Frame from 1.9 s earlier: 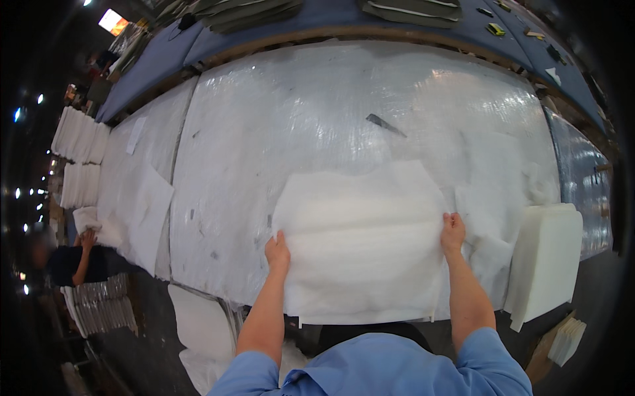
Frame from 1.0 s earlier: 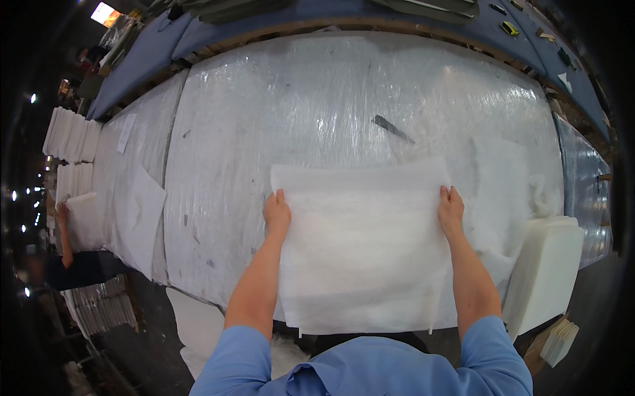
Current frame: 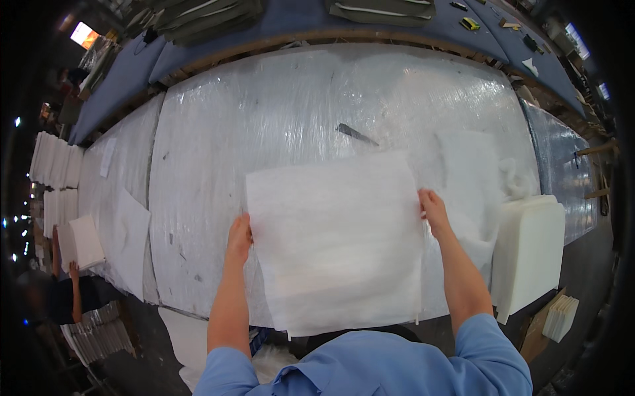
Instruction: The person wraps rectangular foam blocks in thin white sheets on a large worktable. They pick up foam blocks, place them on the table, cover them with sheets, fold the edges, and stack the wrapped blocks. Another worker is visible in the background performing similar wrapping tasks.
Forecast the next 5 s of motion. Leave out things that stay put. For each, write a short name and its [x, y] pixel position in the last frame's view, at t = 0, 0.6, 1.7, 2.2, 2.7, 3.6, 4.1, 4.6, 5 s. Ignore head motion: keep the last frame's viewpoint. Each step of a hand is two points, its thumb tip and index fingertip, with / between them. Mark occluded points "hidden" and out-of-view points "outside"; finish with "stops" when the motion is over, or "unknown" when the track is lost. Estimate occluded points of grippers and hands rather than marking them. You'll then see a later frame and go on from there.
left hand: [249, 212]/[257, 219] [260, 241]/[263, 243] [282, 291]/[282, 283] [281, 292]/[283, 286] [267, 281]/[268, 282] [278, 258]/[273, 256] [283, 256]/[283, 253] [281, 252]/[279, 248] [280, 252]/[277, 245]
right hand: [416, 191]/[416, 200] [414, 200]/[416, 211] [407, 259]/[412, 258] [405, 268]/[406, 265] [414, 256]/[416, 253] [406, 233]/[409, 234] [394, 232]/[398, 233] [403, 228]/[404, 230] [402, 228]/[403, 225]

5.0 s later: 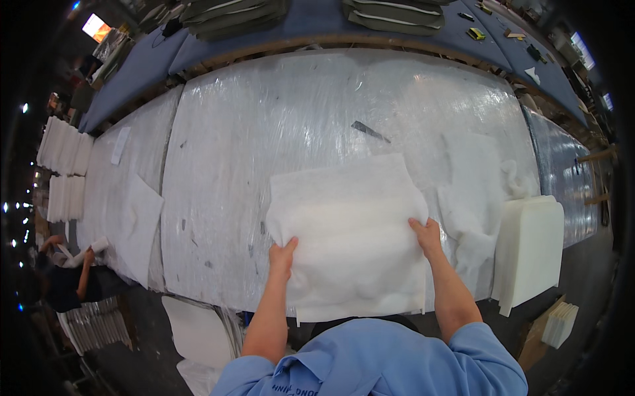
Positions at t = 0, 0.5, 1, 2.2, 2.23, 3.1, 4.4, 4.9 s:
left hand: [296, 238]/[292, 233] [285, 276]/[287, 270] [286, 268]/[286, 268] [289, 287]/[288, 286] [288, 287]/[288, 287] [280, 191]/[280, 192] [281, 224]/[284, 229] [270, 224]/[271, 228]
right hand: [410, 220]/[411, 218] [414, 252]/[410, 250] [423, 244]/[424, 251] [428, 270]/[428, 274] [431, 268]/[430, 271] [417, 178]/[419, 187] [426, 204]/[425, 215] [432, 201]/[431, 207]

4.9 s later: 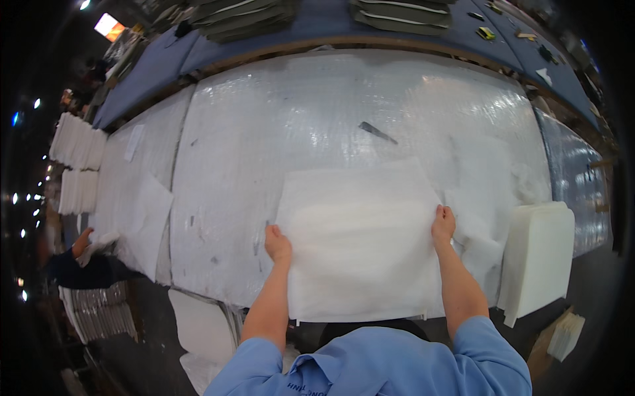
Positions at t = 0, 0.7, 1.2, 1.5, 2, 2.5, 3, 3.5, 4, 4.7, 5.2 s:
left hand: [275, 223]/[276, 227] [285, 249]/[289, 254] [301, 286]/[301, 282] [288, 281]/[290, 279] [289, 288]/[291, 293] [290, 286]/[290, 290] [282, 279]/[284, 284] [284, 277]/[286, 282] [290, 280]/[288, 280] [290, 282]/[295, 286] [289, 282]/[301, 281]
right hand: [439, 204]/[439, 211] [432, 233]/[432, 242] [426, 265]/[427, 270] [438, 263]/[438, 270] [437, 269]/[436, 277] [434, 275]/[432, 284] [436, 273]/[434, 280] [432, 274]/[433, 279] [426, 275]/[429, 275] [427, 279]/[424, 284] [432, 273]/[423, 278]

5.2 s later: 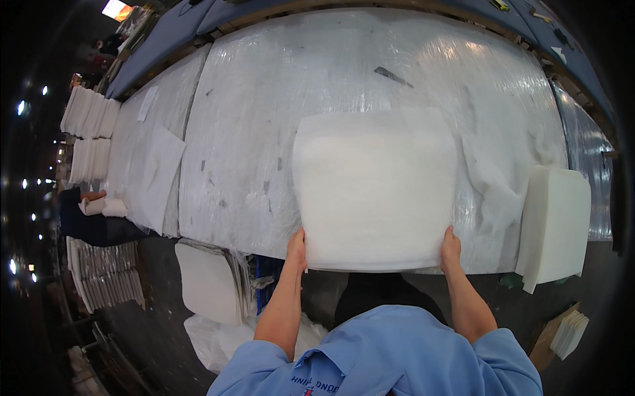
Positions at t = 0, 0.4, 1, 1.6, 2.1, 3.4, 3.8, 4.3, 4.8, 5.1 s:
left hand: [300, 225]/[313, 226] [302, 224]/[307, 230] [293, 187]/[301, 197] [290, 184]/[292, 191] [294, 185]/[295, 192] [292, 183]/[298, 192] [294, 159]/[296, 166] [298, 163]/[297, 170] [293, 160]/[295, 167] [276, 174]/[280, 175]
right hand: [451, 224]/[441, 231] [446, 227]/[439, 239] [451, 192]/[448, 205] [455, 192]/[453, 203] [450, 193]/[452, 203] [456, 181]/[457, 187] [452, 158]/[454, 174] [450, 167]/[453, 179] [450, 164]/[452, 174] [469, 170]/[468, 172]

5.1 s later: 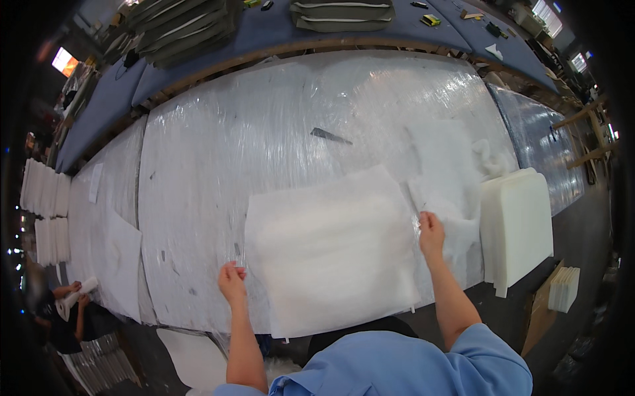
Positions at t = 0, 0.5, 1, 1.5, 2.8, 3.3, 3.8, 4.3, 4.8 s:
left hand: [234, 262]/[238, 261] [258, 253]/[269, 259] [256, 223]/[260, 232] [255, 221]/[256, 230] [254, 233]/[268, 243] [253, 248]/[266, 258] [252, 266]/[263, 272] [247, 274]/[252, 278] [261, 283]/[271, 287]
right hand: [418, 214]/[417, 213] [391, 217]/[389, 228] [385, 187]/[385, 194] [389, 193]/[393, 201] [393, 199]/[390, 214] [404, 209]/[401, 222] [410, 223]/[402, 234] [410, 223]/[402, 236] [397, 243]/[393, 256]

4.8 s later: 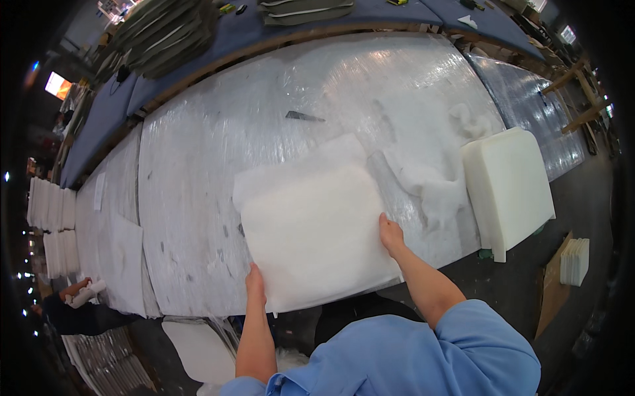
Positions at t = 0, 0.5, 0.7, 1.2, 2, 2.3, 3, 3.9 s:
thin white batting sheet: [315, 226] [318, 226] [314, 225] [317, 228] [319, 224] [319, 223] [330, 221] [338, 224]
left hand: [251, 259]/[263, 264] [260, 277]/[270, 281] [261, 276]/[267, 281] [260, 289]/[267, 289] [275, 295]/[275, 292] [275, 295]/[273, 291] [380, 265]/[386, 249] [386, 271]/[391, 259]
right hand: [381, 211]/[380, 226] [399, 220]/[397, 229] [385, 226]/[386, 239] [410, 220]/[407, 230] [395, 250]/[391, 257] [395, 255]/[396, 258] [394, 246]/[394, 249] [406, 248]/[400, 252]

